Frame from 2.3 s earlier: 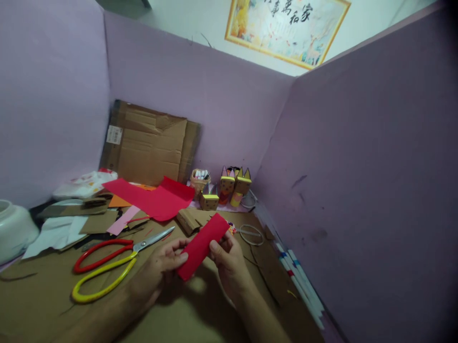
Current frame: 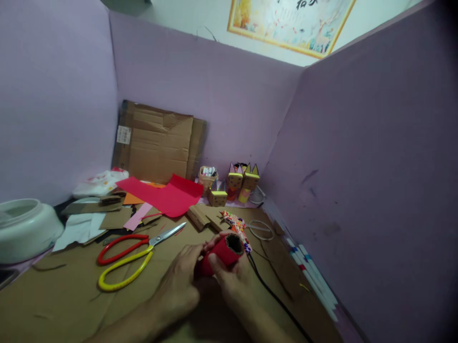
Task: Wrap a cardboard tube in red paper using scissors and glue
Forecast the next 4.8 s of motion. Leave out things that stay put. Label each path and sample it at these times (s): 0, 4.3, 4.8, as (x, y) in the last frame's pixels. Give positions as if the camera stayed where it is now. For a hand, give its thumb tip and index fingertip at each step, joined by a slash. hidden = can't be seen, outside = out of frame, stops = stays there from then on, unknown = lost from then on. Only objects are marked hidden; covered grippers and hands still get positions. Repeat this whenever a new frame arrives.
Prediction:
red paper-wrapped cardboard tube: (220, 255) (228, 226) (220, 255)
scissors with red and yellow handles: (145, 246) hidden (171, 227)
right hand: (204, 256)/(212, 241) (235, 222)/(231, 215) (219, 234)/(205, 240)

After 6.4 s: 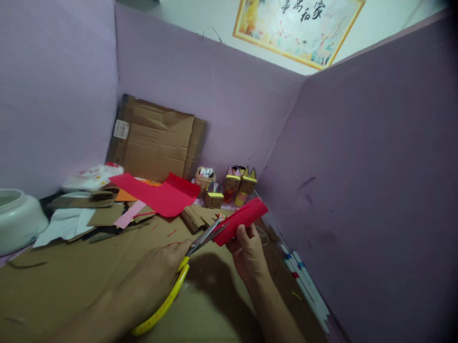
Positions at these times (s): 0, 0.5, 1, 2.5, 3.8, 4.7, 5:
red paper-wrapped cardboard tube: (240, 221) (239, 222) (239, 223) (230, 228) (217, 237) (211, 241) (211, 242)
right hand: (240, 225)/(239, 213) (238, 226)/(237, 214) (239, 226)/(239, 211) (231, 232)/(227, 223) (216, 243)/(213, 229) (205, 247)/(207, 230) (203, 249)/(206, 232)

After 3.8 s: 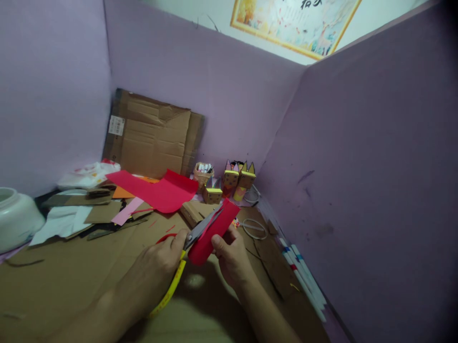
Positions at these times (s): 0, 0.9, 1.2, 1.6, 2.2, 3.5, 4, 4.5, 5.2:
red paper-wrapped cardboard tube: (214, 232) (209, 236) (208, 237) (206, 239) (209, 234) (206, 235) (205, 238) (201, 243) (205, 237)
scissors with red and yellow handles: (183, 249) (182, 246) (183, 246) (183, 248) (184, 249) hidden (139, 230) (151, 240) (130, 241)
right hand: (213, 238)/(211, 224) (202, 242)/(205, 225) (201, 244)/(203, 227) (196, 247)/(200, 228) (198, 245)/(202, 228) (214, 230)/(203, 227) (209, 233)/(201, 228) (204, 239)/(195, 235) (211, 235)/(202, 230)

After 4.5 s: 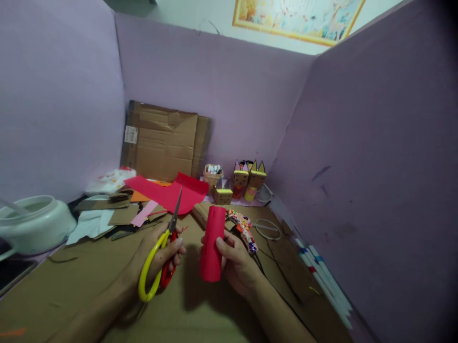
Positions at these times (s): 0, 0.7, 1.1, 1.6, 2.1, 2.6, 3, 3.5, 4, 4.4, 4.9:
red paper-wrapped cardboard tube: (213, 243) (218, 237) (215, 238) (182, 218) (185, 226) stops
scissors with red and yellow handles: (167, 240) (151, 240) (143, 241) stops
colorful patterned hot glue gun: (243, 224) (243, 224) (243, 224) (239, 223) (255, 209) (218, 233) (216, 238) (216, 239) (217, 240) (217, 240) (221, 236)
right hand: (217, 239)/(208, 235) (223, 235)/(214, 230) (216, 242)/(213, 229) (241, 232)/(247, 235) (246, 227)/(247, 224) (218, 251)/(215, 238) (217, 254)/(214, 248) (217, 256)/(217, 257) (218, 254)/(217, 254) (218, 256)/(217, 254) (220, 249)/(219, 245)

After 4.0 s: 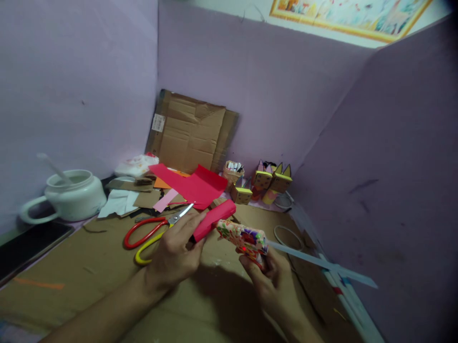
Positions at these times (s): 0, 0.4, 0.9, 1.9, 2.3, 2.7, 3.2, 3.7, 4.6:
red paper-wrapped cardboard tube: (211, 221) (212, 221) (212, 221) (227, 247) (229, 252) (230, 258) (229, 261) stops
colorful patterned hot glue gun: (246, 239) (246, 240) (250, 236) (269, 224) (268, 229) stops
left hand: (202, 232)/(208, 213) (203, 232)/(210, 213) (203, 233)/(211, 214) (215, 256)/(217, 236) (218, 260)/(220, 241) (221, 264)/(219, 243) (224, 261)/(221, 251) (219, 263)/(220, 253) (219, 266)/(220, 259)
right hand: (241, 254)/(239, 252) (240, 255)/(238, 253) (243, 249)/(240, 244) (265, 226)/(266, 235) (272, 229)/(274, 223) (233, 273)/(235, 238) (228, 273)/(229, 249) (227, 270)/(230, 253) (229, 269)/(231, 258)

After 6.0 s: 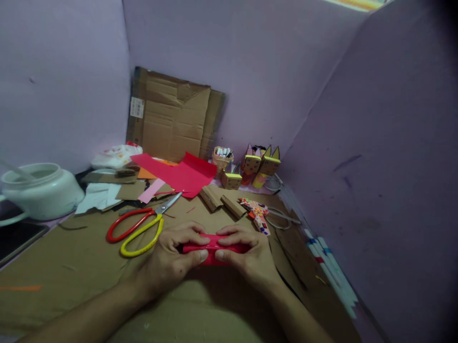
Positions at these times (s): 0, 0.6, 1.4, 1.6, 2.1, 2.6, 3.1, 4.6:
red paper-wrapped cardboard tube: (215, 249) (218, 244) (194, 220) (194, 219) (200, 222) (196, 215) (200, 223) (209, 232)
left hand: (205, 253)/(209, 250) (204, 242)/(205, 230) (193, 211)/(190, 228) (192, 211)/(191, 223) (197, 216)/(198, 225) (196, 221)/(200, 209) (204, 229)/(204, 215) (215, 244)/(209, 223)
right hand: (215, 252)/(217, 246) (219, 250)/(221, 242) (235, 229)/(236, 230) (209, 272)/(206, 271) (212, 267)/(209, 271) (200, 275)/(196, 281) (220, 233)/(223, 244) (215, 233)/(216, 243)

